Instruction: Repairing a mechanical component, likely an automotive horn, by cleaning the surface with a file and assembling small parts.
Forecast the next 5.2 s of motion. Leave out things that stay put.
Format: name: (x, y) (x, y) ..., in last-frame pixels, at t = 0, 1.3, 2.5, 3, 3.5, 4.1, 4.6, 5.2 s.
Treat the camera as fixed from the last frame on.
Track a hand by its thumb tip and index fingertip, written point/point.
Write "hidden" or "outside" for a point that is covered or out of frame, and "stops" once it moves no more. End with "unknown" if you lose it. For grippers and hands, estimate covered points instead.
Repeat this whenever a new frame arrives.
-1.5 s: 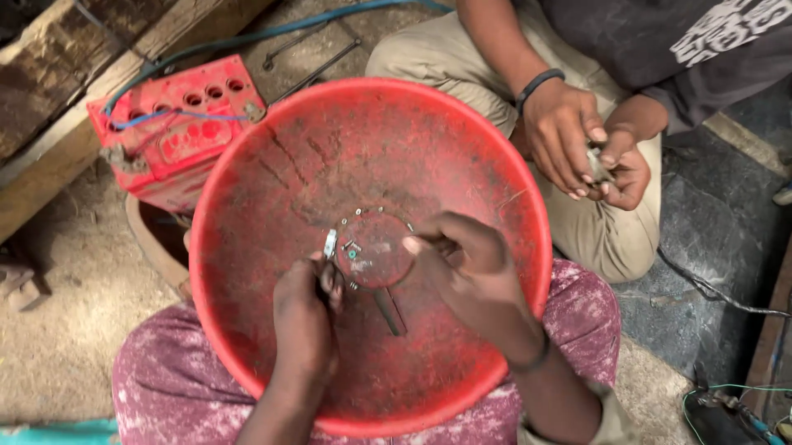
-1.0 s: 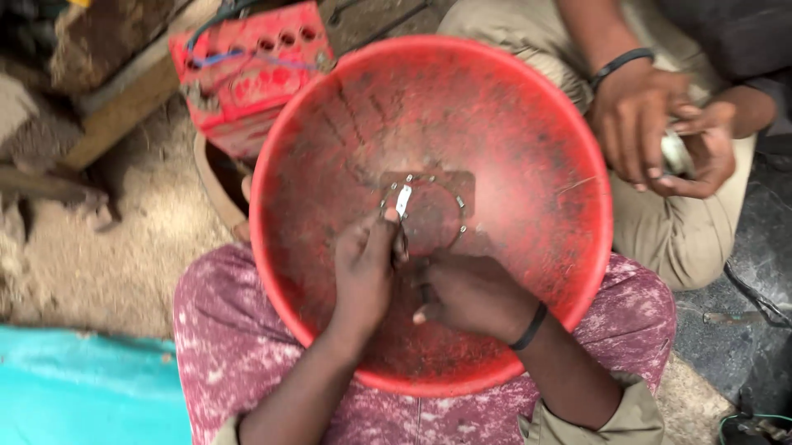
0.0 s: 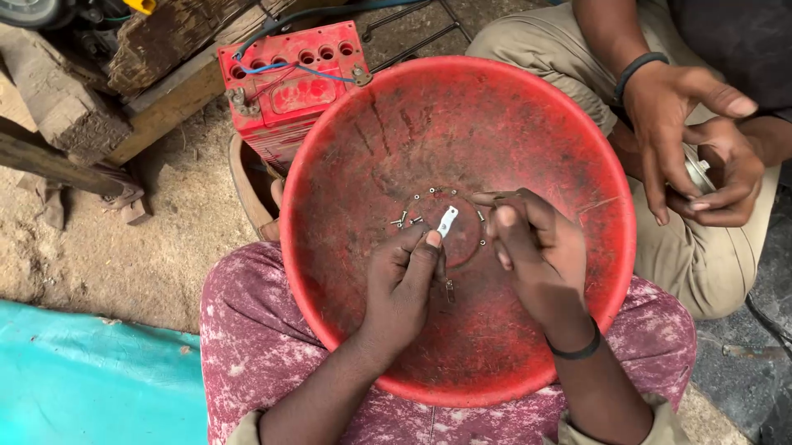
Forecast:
small silver metal contact strip: (447, 221) (459, 254) (458, 251) (461, 257) (456, 249) (451, 241) (453, 248) (451, 262)
folded reddish sandpaper piece: (493, 199) hidden hidden hidden hidden hidden (472, 295) hidden
left hand: (432, 237)/(435, 274) (450, 260)/(445, 278) (445, 259)/(437, 281) (451, 262)/(442, 285) (450, 258)/(449, 281) (442, 253)/(448, 276) (439, 259)/(444, 290) (450, 270)/(449, 292)
right hand: (500, 213)/(479, 211) (463, 238)/(478, 269) (469, 247)/(469, 272) (471, 246)/(470, 271) (460, 245)/(464, 276) (459, 239)/(473, 277) (465, 251)/(461, 282) (457, 251)/(470, 288)

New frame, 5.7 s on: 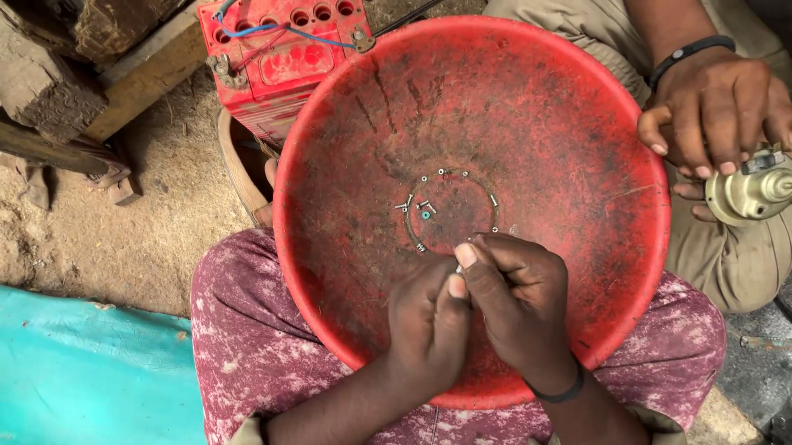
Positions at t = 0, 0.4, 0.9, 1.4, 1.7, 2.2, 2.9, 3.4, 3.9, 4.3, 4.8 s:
small silver metal contact strip: (460, 266) (460, 256) (468, 255) (473, 260) (478, 260) (470, 251) (466, 251) (462, 250) (471, 254) (478, 256) (479, 258)
folded reddish sandpaper piece: hidden hidden (490, 310) (487, 300) (484, 319) (484, 319) (479, 315) (462, 305) (494, 312) (482, 325) (483, 317)
left hand: (456, 274)/(463, 294) (448, 269)/(462, 295) (453, 275)/(459, 300) (456, 276)/(461, 302) (468, 285)/(468, 304) (456, 276)/(471, 297) (450, 273)/(466, 299) (444, 270)/(464, 303) (455, 270)/(462, 292) (463, 277)/(468, 303) (459, 278)/(463, 310)
right hand: (465, 252)/(477, 292) (467, 251)/(479, 292) (479, 265)/(492, 310) (493, 273)/(488, 311) (478, 260)/(490, 303) (467, 257)/(475, 293) (465, 258)/(478, 293) (466, 264)/(474, 294) (497, 276)/(504, 320) (486, 273)/(499, 311) (490, 268)/(497, 302)

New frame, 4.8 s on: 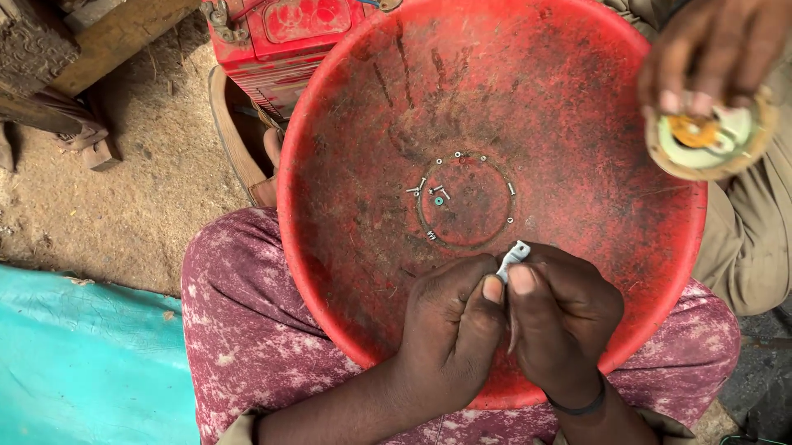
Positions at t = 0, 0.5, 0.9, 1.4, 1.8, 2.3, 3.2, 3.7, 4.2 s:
small silver metal contact strip: (512, 260) (505, 250) (480, 221) (479, 243) (479, 257) (479, 274) hidden hidden hidden
folded reddish sandpaper piece: (512, 324) (503, 326) (641, 198) (677, 216) (634, 232) hidden hidden hidden (576, 287)
round metal horn diaphragm disc: hidden hidden hidden hidden hidden hidden (699, 151) (467, 266) (467, 269)
left hand: (495, 283)/(492, 316) (488, 275)/(488, 306) (473, 239)/(455, 257) (474, 268)/(445, 273) (479, 263)/(441, 271) (484, 264)/(447, 276) (511, 275)/(475, 276) (428, 220)/(510, 194) (413, 206)/(524, 198)
right hand: (524, 270)/(526, 307) (504, 261)/(519, 308) (654, 197)/(615, 223) (723, 188)/(730, 188) (655, 207)/(654, 180) outside (725, 146)/(730, 146) (494, 267)/(497, 260) (605, 256)/(596, 231)

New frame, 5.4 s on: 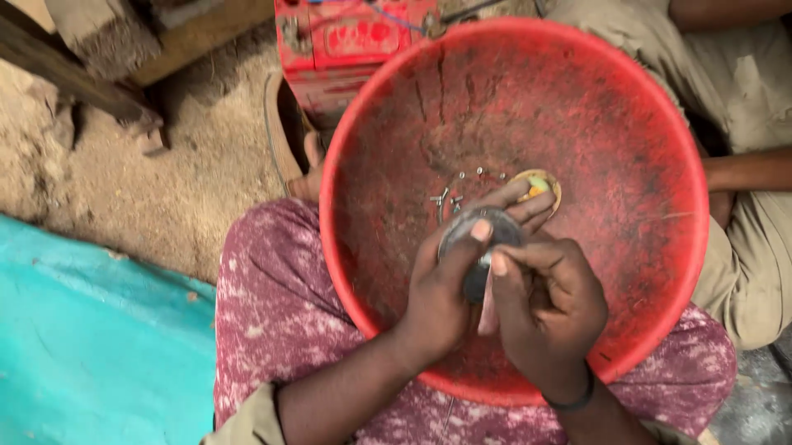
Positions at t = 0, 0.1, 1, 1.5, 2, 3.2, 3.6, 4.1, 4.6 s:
folded reddish sandpaper piece: (489, 303) (491, 303) (485, 307) (477, 304) (484, 308) (523, 309) (501, 326) (494, 322) (536, 271)
round metal horn diaphragm disc: (480, 253) (482, 254) (484, 256) (479, 253) (484, 255) (496, 267) (498, 268) (493, 271) (469, 240)
left hand: (480, 222)/(526, 182) (487, 228)/(527, 187) (485, 232)/(527, 197) (475, 235)/(521, 197) (482, 235)/(527, 201) (490, 244)/(527, 208) (497, 249)/(537, 210) (487, 250)/(527, 215) (459, 209)/(486, 189)
right hand: (500, 260)/(509, 262) (508, 249)/(517, 253) (508, 258)/(515, 256) (506, 257)/(507, 258) (512, 254)/(520, 253) (542, 258)/(546, 266) (523, 264)/(528, 267) (513, 264)/(525, 264) (538, 232)/(538, 230)

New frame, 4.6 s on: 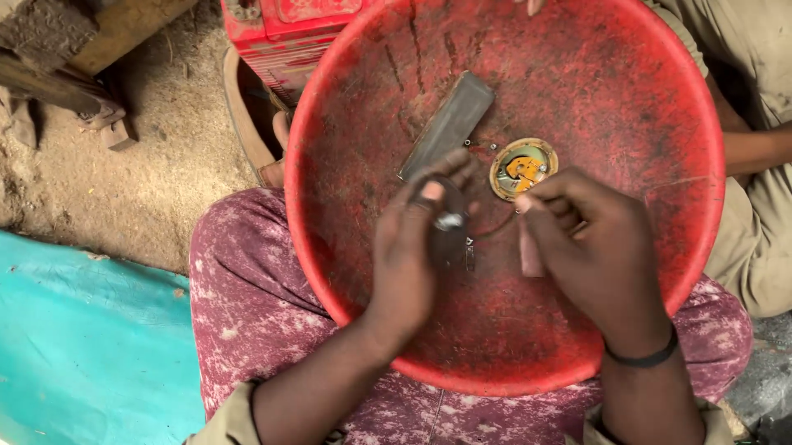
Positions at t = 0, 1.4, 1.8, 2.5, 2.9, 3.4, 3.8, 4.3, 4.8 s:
round metal horn diaphragm disc: (445, 222) (584, 186) (504, 202) (482, 225) (504, 199) (477, 237) (532, 144) (495, 172) (481, 215)
dark rectangular sharpening stone: (447, 127) (529, 190) (493, 187) (522, 172) (487, 202) (509, 176) (485, 182) (474, 180) (513, 168)
left hand: (428, 190)/(463, 160) (520, 199)/(511, 187) (451, 161)/(490, 187) (417, 156)/(499, 174) (417, 157)/(497, 177) (391, 153)/(489, 172) (399, 146)/(483, 174) (389, 143)/(479, 169) (404, 161)/(465, 176)
right hand: (525, 205)/(526, 202) (535, 220)/(608, 117) (493, 217)/(520, 143) (489, 239)/(485, 179) (474, 239)/(484, 182) (468, 259)/(458, 221) (507, 203)/(503, 150) (485, 207)/(463, 177) (475, 213)/(475, 170)

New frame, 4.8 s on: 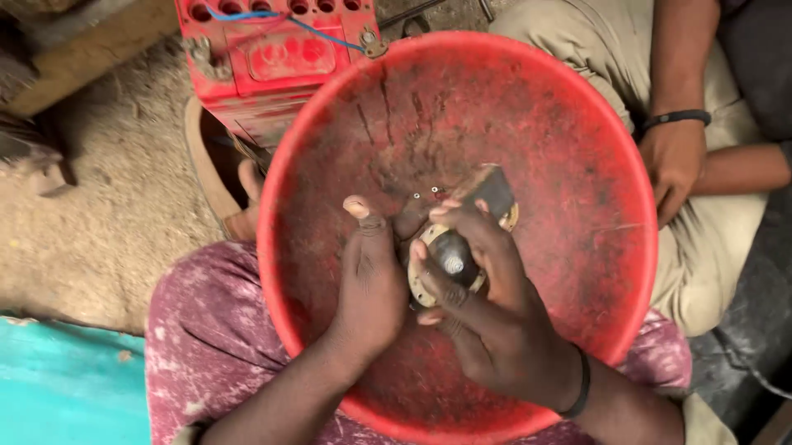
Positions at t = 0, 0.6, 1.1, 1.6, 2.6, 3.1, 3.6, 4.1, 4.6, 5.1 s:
round metal horn diaphragm disc: (448, 262) (492, 171) (455, 226) (440, 245) (494, 179) (577, 159) (583, 197) (579, 208) (560, 218) (554, 223)
dark rectangular sharpening stone: (476, 210) (449, 221) (437, 228) (461, 197) (448, 223) (465, 242) (470, 243) (468, 252) (462, 260) (474, 270)
left hand: (370, 209)/(427, 214) (366, 201)/(438, 207) (351, 200)/(443, 201) (355, 204)/(428, 203) (353, 198)/(441, 203) (410, 201)/(470, 211) (449, 229)/(466, 214) (432, 214)/(477, 219) (356, 198)/(446, 252) (386, 207)/(458, 258)
right hand: (443, 261)/(440, 214) (472, 239)/(486, 179) (445, 260)/(429, 224) (493, 243)/(467, 213) (506, 200)/(473, 167) (660, 168)/(586, 123) (713, 190)/(582, 140) (707, 201)/(573, 141) (679, 209)/(544, 164) (677, 211)/(536, 163)

